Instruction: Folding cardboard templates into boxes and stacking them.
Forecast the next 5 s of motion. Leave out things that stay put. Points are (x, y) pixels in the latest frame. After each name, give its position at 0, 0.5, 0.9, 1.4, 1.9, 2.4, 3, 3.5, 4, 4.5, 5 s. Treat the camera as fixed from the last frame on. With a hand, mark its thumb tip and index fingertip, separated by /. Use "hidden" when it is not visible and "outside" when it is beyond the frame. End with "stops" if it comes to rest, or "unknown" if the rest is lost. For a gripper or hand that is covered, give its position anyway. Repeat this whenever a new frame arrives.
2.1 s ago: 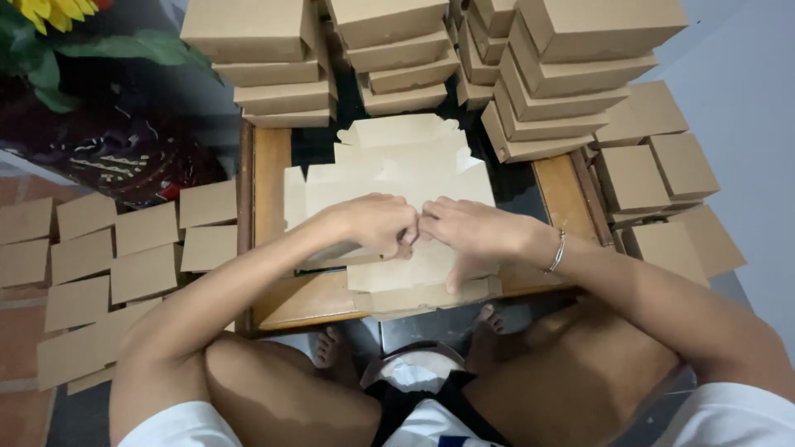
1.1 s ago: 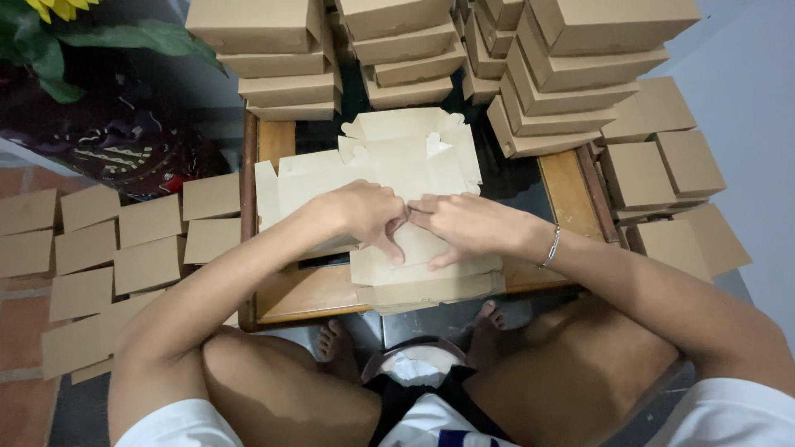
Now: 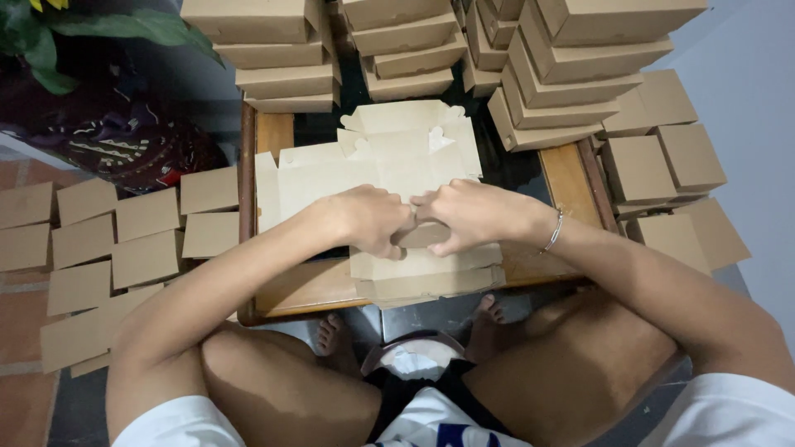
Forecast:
left hand: (399, 254)/(392, 241) (403, 225)/(397, 223) (396, 215)/(396, 217) (396, 214)/(384, 203) (395, 215)/(378, 200) (396, 217)/(378, 203) (401, 219)/(375, 204) (407, 233)/(384, 193) (425, 232)/(399, 193) (428, 236)/(397, 195) (445, 220)/(424, 205)
right hand: (429, 250)/(418, 224) (423, 220)/(439, 223) (439, 222)/(459, 200) (440, 222)/(443, 191) (427, 227)/(429, 191) (405, 231)/(410, 193) (395, 236)/(405, 193) (452, 231)/(445, 194) (492, 318)/(439, 319) (487, 315)/(426, 326) (445, 180)/(438, 181)

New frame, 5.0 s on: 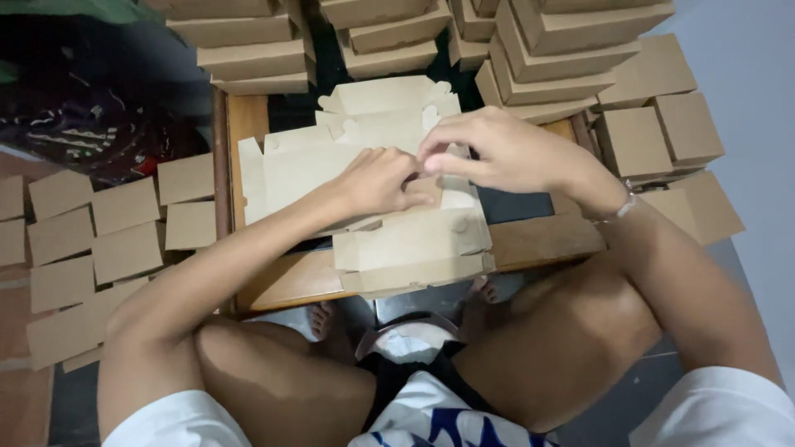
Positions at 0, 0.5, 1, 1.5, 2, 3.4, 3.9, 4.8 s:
flat cardboard box template: (342, 173) (298, 177) stops
left hand: (432, 206)/(409, 190) (378, 201)/(364, 193) (379, 183)/(381, 189) (404, 216)/(382, 195) (399, 197)/(381, 186) (393, 180)/(381, 184) (390, 183)/(379, 184) (390, 194)/(413, 157)
right hand: (426, 166)/(420, 167) (410, 236)/(406, 188) (400, 225)/(406, 198) (404, 187)/(414, 188) (410, 206)/(420, 184) (389, 206)/(408, 185) (411, 209)/(433, 186) (425, 205)/(444, 188)

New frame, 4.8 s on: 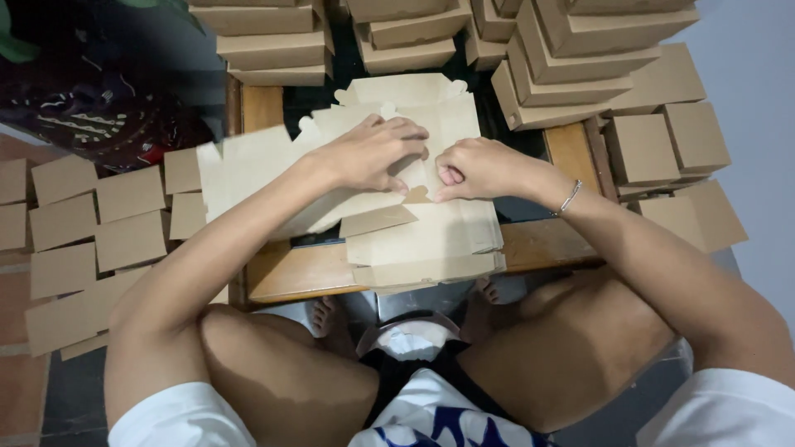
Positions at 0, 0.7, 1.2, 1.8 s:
flat cardboard box template: (308, 171) (268, 208) (163, 205) (433, 165)
left hand: (403, 191)/(426, 154) (329, 136)/(307, 137) (26, 73)/(12, 69) (293, 131)/(298, 133)
right hand: (437, 203)/(456, 186) (459, 245)/(420, 210) (426, 287)/(397, 219) (546, 122)/(564, 131)

